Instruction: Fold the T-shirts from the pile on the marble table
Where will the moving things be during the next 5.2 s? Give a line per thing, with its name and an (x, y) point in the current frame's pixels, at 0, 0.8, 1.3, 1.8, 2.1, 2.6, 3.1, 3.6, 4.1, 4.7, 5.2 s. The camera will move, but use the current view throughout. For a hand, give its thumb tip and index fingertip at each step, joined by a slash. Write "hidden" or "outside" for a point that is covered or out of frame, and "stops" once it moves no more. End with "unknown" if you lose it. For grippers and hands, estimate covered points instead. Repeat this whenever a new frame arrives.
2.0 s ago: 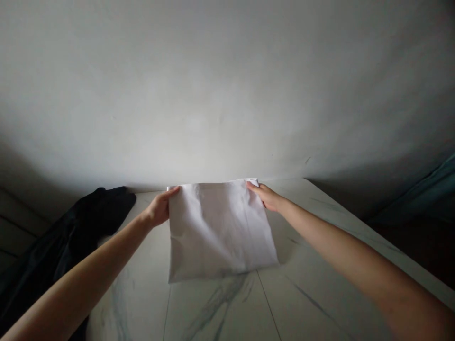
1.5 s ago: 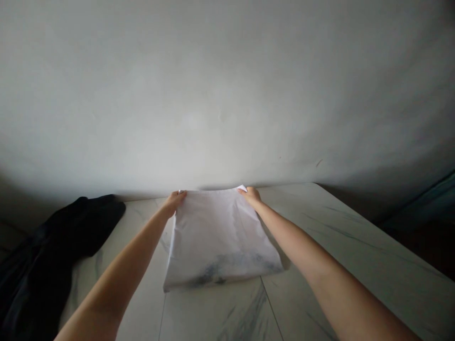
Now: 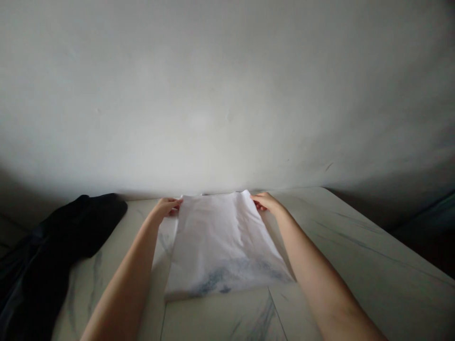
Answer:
left hand: (187, 199)/(181, 206) (181, 204)/(179, 206) (185, 198)/(181, 205) (183, 198)/(179, 196) (210, 208)/(212, 196) (201, 210)/(199, 198) (220, 229)/(219, 214) (214, 262)/(211, 240) (166, 278)/(162, 269) (166, 276)/(166, 277) (171, 277)/(170, 275)
right hand: (248, 196)/(250, 202) (251, 193)/(251, 194) (246, 192)/(251, 195) (248, 193)/(250, 193) (224, 205)/(219, 198) (233, 205)/(232, 195) (219, 219)/(220, 209) (232, 249)/(235, 230) (286, 253)/(283, 249) (290, 266)/(299, 283) (285, 269)/(286, 274)

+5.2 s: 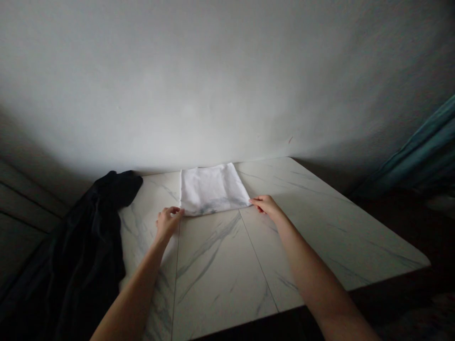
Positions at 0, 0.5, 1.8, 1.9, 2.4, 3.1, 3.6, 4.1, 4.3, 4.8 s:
left hand: (181, 210)/(180, 212) (182, 213)/(179, 218) (197, 203)/(185, 195) (197, 201)/(185, 195) (201, 190)/(201, 181) (199, 177)/(197, 171) (190, 185)/(184, 179) (201, 203)/(199, 192) (195, 211)/(193, 199) (182, 219)/(188, 218)
right hand: (250, 201)/(250, 204) (250, 202)/(255, 210) (229, 197)/(234, 188) (228, 194)/(235, 186) (222, 184)/(223, 176) (218, 170)/(222, 165) (228, 178)/(234, 172) (219, 197)/(220, 187) (229, 200)/(230, 190) (253, 206)/(246, 206)

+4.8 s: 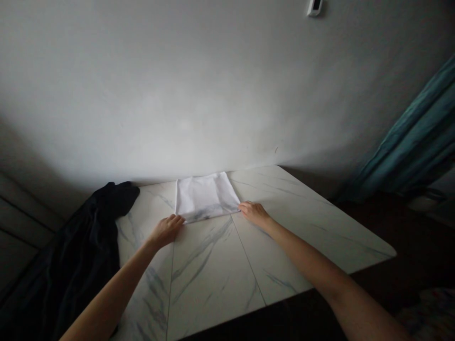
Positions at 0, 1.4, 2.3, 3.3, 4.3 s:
white T-shirt with gray print: (205, 197) hidden (269, 217) (269, 185) (269, 182)

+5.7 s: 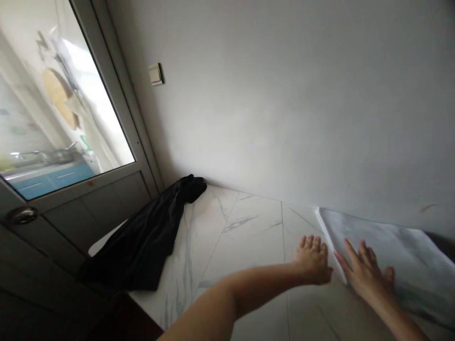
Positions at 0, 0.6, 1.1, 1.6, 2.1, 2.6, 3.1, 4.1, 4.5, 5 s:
black T-shirt: (146, 242) (139, 231) (141, 228) (162, 227) (174, 241) (214, 292) (225, 299) (239, 269) (244, 260) (239, 264)
left hand: (334, 268)/(323, 243) (188, 183)/(188, 179) (184, 182)/(186, 182) (225, 237)/(228, 240) (236, 269)/(241, 270) (241, 219)/(243, 211) (240, 222)/(240, 215) (249, 201)/(248, 200) (252, 206)/(249, 199) (250, 208)/(244, 203)

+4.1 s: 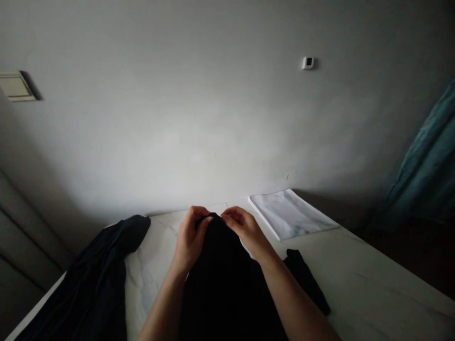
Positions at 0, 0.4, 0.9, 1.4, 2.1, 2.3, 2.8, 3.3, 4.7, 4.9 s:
black T-shirt: (224, 289) (221, 272) (212, 278) (210, 280) (210, 282) (209, 280) (211, 280) (213, 281) (215, 284) (216, 287)
left hand: (210, 218)/(209, 217) (213, 221)/(208, 215) (213, 224)/(205, 221) (212, 223)/(211, 223) (208, 220)/(204, 221) (205, 217)/(202, 220) (210, 222)/(208, 222) (211, 224)/(211, 224) (211, 227)/(216, 219) (218, 225)/(223, 218)
right hand: (221, 215)/(224, 218) (225, 211)/(229, 205) (220, 224)/(221, 212) (224, 219)/(223, 217) (214, 230)/(215, 215) (217, 221)/(221, 211) (214, 228)/(215, 217) (219, 225)/(218, 220) (216, 227)/(216, 227) (215, 228)/(215, 229)

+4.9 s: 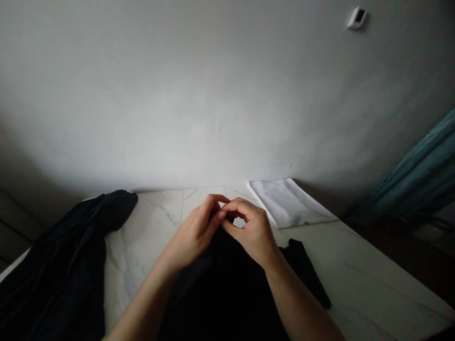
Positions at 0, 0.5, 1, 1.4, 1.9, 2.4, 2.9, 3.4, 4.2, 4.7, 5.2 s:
black T-shirt: (222, 294) (216, 291) (216, 291) (207, 286) (225, 286) (226, 281) (223, 280) (227, 276) (227, 279) (227, 282) (226, 284)
left hand: (226, 212)/(231, 205) (184, 192)/(179, 192) (149, 179)/(140, 182) (130, 178)/(122, 179) (225, 215)/(217, 208) (227, 206)/(216, 210) (214, 202)/(199, 206) (222, 199)/(207, 200) (223, 208)/(220, 207) (232, 216)/(220, 215) (228, 216)/(230, 216)
right hand: (220, 215)/(221, 217) (207, 231)/(211, 225) (234, 221)/(235, 219) (240, 217)/(243, 214) (234, 208)/(231, 212) (226, 212)/(224, 209) (233, 214)/(232, 219) (238, 210)/(241, 209) (241, 208)/(236, 212) (238, 214)/(236, 218) (240, 218)/(234, 218)

